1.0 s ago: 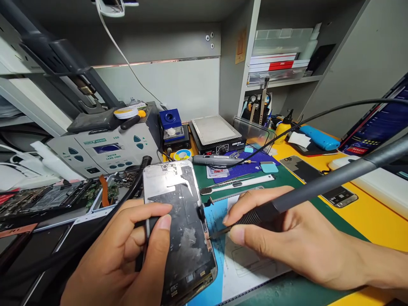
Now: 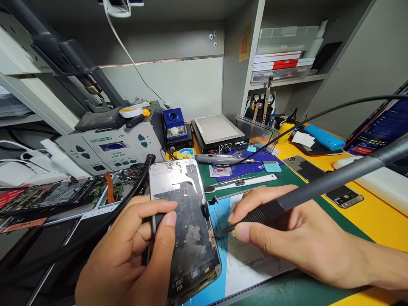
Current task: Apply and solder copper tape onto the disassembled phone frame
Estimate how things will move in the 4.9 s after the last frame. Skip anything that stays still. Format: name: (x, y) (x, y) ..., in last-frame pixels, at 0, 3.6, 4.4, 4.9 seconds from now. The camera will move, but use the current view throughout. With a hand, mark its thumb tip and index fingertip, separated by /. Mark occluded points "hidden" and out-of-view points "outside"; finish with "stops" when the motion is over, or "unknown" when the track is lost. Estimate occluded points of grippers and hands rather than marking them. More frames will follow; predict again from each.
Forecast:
gray corded soldering iron: (309, 192) (293, 169) stops
right hand: (232, 227)/(234, 232) (236, 226)/(231, 221) stops

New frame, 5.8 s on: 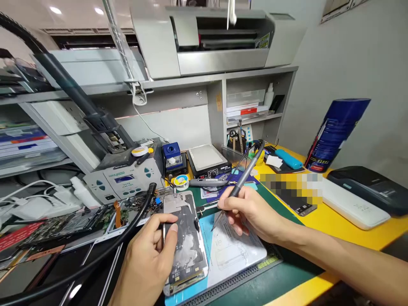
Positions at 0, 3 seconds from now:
disassembled phone frame: (184, 240) (189, 250)
gray corded soldering iron: (241, 182) (158, 167)
left hand: (178, 227)/(174, 222) (169, 232)/(166, 217)
right hand: (219, 204)/(226, 210) (147, 181)/(153, 178)

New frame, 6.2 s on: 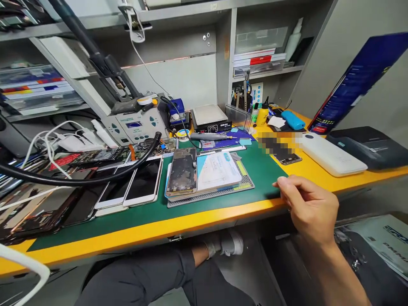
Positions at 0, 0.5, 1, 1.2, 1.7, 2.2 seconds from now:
disassembled phone frame: (183, 171) (183, 171) (183, 171) (183, 171) (185, 177) (189, 177)
right hand: (279, 180)/(278, 192) (272, 179)/(274, 191) (212, 131)/(225, 144) (196, 130)/(202, 141) (199, 138)/(207, 149) (199, 138)/(203, 150)

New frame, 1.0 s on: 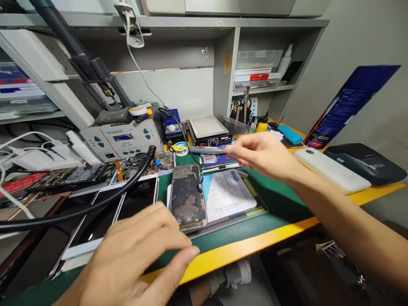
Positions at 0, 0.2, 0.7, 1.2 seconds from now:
right hand: (226, 150)/(240, 166) (204, 147)/(210, 159) (205, 155)/(215, 167) (205, 155)/(209, 168)

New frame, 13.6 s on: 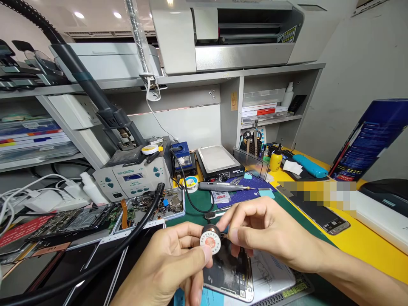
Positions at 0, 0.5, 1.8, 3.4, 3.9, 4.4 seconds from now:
small copper spool with white label: (210, 241) (210, 241) (214, 240) (214, 238) (215, 242) (217, 248)
left hand: (217, 238)/(213, 257) (214, 235)/(214, 236) (214, 245)/(219, 233) (206, 256)/(217, 237) (213, 251)/(218, 235) (219, 262)/(223, 254)
right hand: (232, 241)/(235, 246) (229, 244)/(233, 251) (226, 255)/(230, 256) (228, 254)/(228, 254) (228, 259)/(229, 257) (228, 273)/(233, 264)

